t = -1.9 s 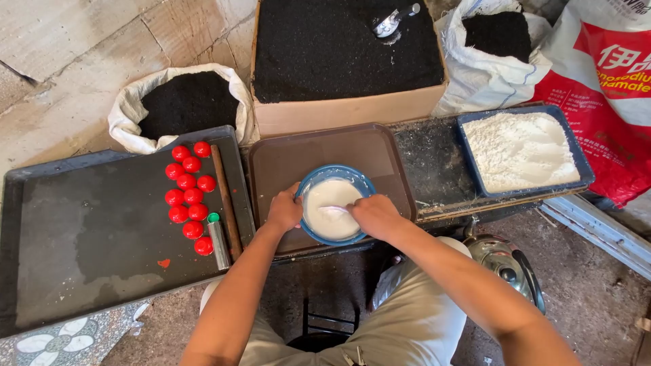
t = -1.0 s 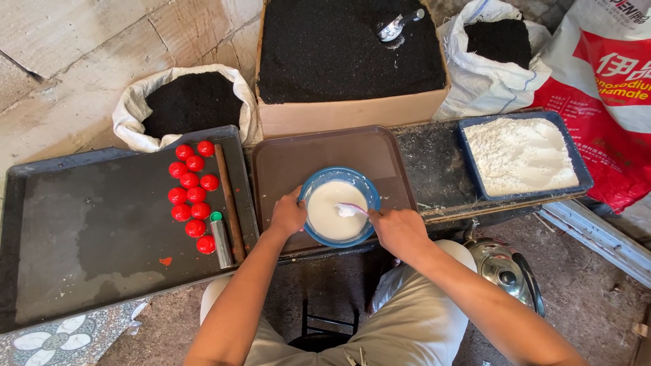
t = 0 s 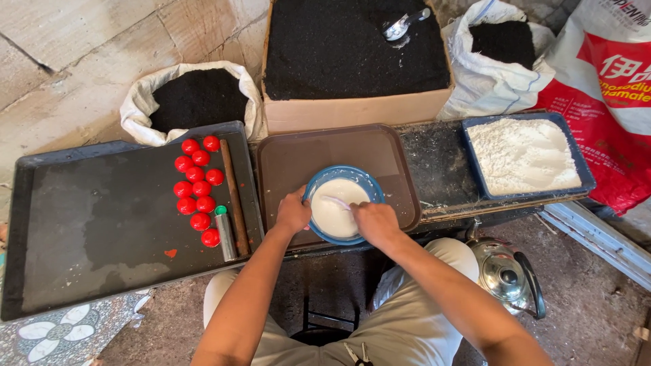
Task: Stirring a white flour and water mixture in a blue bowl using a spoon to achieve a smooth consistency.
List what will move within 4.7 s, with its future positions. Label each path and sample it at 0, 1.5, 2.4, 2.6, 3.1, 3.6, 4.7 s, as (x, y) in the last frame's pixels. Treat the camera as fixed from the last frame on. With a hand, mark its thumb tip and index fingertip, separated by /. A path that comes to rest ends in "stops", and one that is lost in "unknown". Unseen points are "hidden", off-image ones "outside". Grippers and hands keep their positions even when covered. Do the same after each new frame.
translucent pink plastic spoon: (337, 201) (351, 221) (362, 215) (353, 210) (354, 194) (357, 215) (365, 187)
left hand: (310, 203)/(311, 189) (315, 207)/(313, 193) (316, 208)/(313, 194) (316, 208)/(313, 195) (316, 209)/(313, 196) (316, 209)/(312, 197) (315, 216)/(310, 211)
right hand: (362, 219)/(358, 220) (375, 234)/(374, 238) (376, 224)/(380, 230) (368, 220)/(371, 225) (375, 204)/(378, 209) (370, 224)/(375, 229) (386, 199)/(389, 208)

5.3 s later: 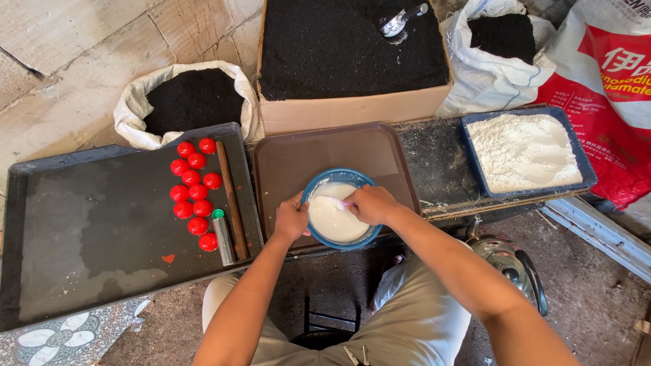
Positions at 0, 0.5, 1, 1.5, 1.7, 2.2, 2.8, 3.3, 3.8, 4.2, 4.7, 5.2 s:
translucent pink plastic spoon: (336, 203) (356, 216) (332, 224) (333, 204) (342, 198) (359, 188) (339, 202) (352, 218) (347, 185) (345, 213) (351, 183) (363, 209)
left hand: (305, 203)/(304, 194) (304, 198)/(306, 190) (303, 206)/(302, 197) (307, 209)/(306, 198) (308, 208)/(306, 196) (304, 204)/(304, 194) (301, 206)/(302, 198) (304, 201)/(305, 191) (311, 216)/(305, 211) stops
right hand: (351, 206)/(350, 210) (384, 223)/(385, 225) (357, 234)/(351, 230) (361, 215)/(353, 208) (370, 210)/(362, 203) (381, 203)/(384, 208) (351, 206)/(353, 212) (375, 224)/(376, 228) (361, 193)/(362, 198) (359, 219)/(361, 222) (369, 192)/(373, 193) (376, 212)/(381, 217)

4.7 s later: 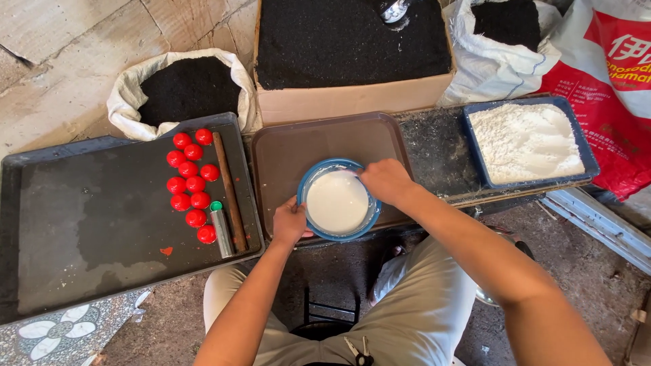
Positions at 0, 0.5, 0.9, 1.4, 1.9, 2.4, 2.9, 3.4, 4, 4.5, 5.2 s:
translucent pink plastic spoon: (351, 174) (363, 200) (343, 213) (349, 176) (345, 191) (346, 201) (361, 198) (331, 201) (357, 188) (337, 209) (363, 186)
left hand: (303, 203)/(300, 197) (307, 205)/(303, 199) (311, 208)/(306, 202) (307, 205)/(304, 199) (306, 210)/(299, 202) (304, 203)/(300, 193) (304, 204)/(300, 195) (309, 205)/(303, 195) (308, 206)/(304, 199) (309, 206)/(306, 199) (310, 218)/(304, 208)
right hand: (370, 183)/(373, 184) (376, 203)/(381, 208) (356, 219)/(364, 231) (369, 191)/(370, 192) (357, 197)/(358, 198) (360, 204)/(361, 206) (373, 204)/(377, 210) (345, 207)/(348, 211) (372, 192)/(376, 201) (350, 213)/(351, 216) (380, 198)/(381, 201)

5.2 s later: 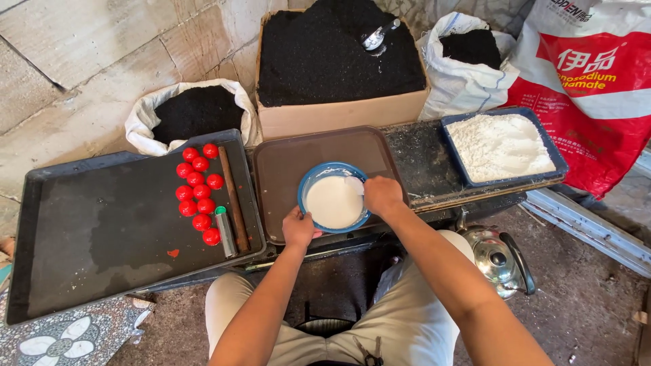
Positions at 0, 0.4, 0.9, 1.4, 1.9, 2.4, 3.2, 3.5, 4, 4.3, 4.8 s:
translucent pink plastic spoon: (356, 185) (346, 205) (342, 182) (344, 192) (336, 206) (349, 177) (342, 189) (345, 177) (340, 207) (352, 179) (355, 200)
left hand: (309, 214)/(303, 208) (312, 212)/(304, 205) (311, 211)/(305, 203) (310, 211)/(304, 203) (303, 203)/(298, 195) (311, 220)/(301, 212) (306, 211)/(296, 209) (311, 220)/(301, 213) (307, 211)/(300, 202) stops
right hand: (371, 195)/(373, 198) (358, 209)/(363, 215) (355, 193)/(356, 193) (351, 196)/(354, 200) (349, 208)/(350, 208) (364, 185)/(368, 188) (356, 195)/(359, 199) (358, 184)/(362, 189) (351, 208)/(353, 208) (370, 187)/(373, 187) (365, 202)/(372, 206)

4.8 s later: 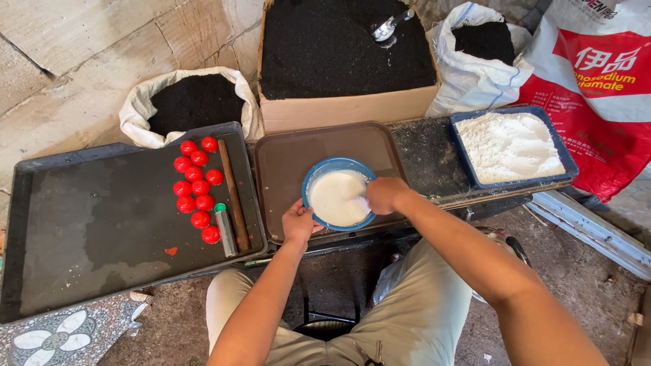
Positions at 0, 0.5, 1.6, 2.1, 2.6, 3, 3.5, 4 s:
translucent pink plastic spoon: (360, 200) (337, 200) (356, 169) (360, 183) (338, 207) (358, 180) (349, 206) (352, 180)
right hand: (370, 202)/(377, 207) (345, 206)/(346, 208) (375, 178)/(384, 189) (371, 192)/(376, 199) (351, 211)/(354, 215) (373, 187)/(376, 190) (360, 212)/(363, 215) (367, 190)/(369, 193)

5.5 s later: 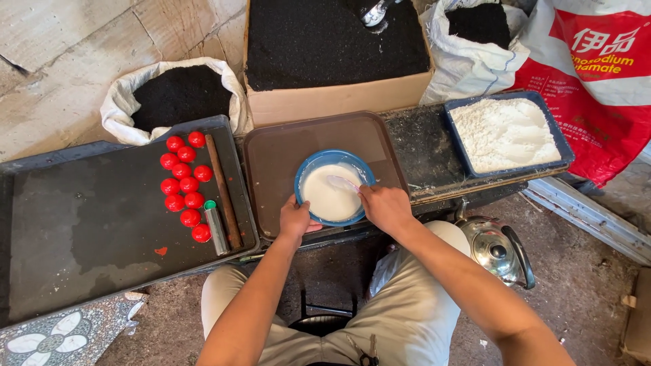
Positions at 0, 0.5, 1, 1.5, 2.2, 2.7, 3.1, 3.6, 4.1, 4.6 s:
blue bowl: (335, 188) (335, 188) (334, 188) (335, 186) (336, 186) (367, 159) (402, 144) (416, 143) (417, 143) (439, 141)
translucent pink plastic spoon: (345, 184) (354, 178) (352, 156) (347, 170) (350, 187) (391, 155) (431, 144) (472, 133) (525, 127) (522, 139)
left hand: (306, 201)/(300, 193) (306, 201)/(300, 194) (305, 200)/(300, 195) (305, 200)/(300, 195) (306, 200)/(300, 194) (335, 174)/(327, 168) (370, 156)/(361, 150) (381, 153)/(372, 148) (386, 151)/(377, 147) (408, 145)/(400, 142)
right hand: (361, 196)/(363, 193) (364, 192)/(364, 191) (372, 170)/(374, 168) (363, 187)/(364, 184) (366, 198)/(366, 196) (407, 169)/(407, 167) (447, 161)/(446, 157) (485, 149)/(479, 149) (528, 142)/(525, 144) (529, 150)/(523, 157)

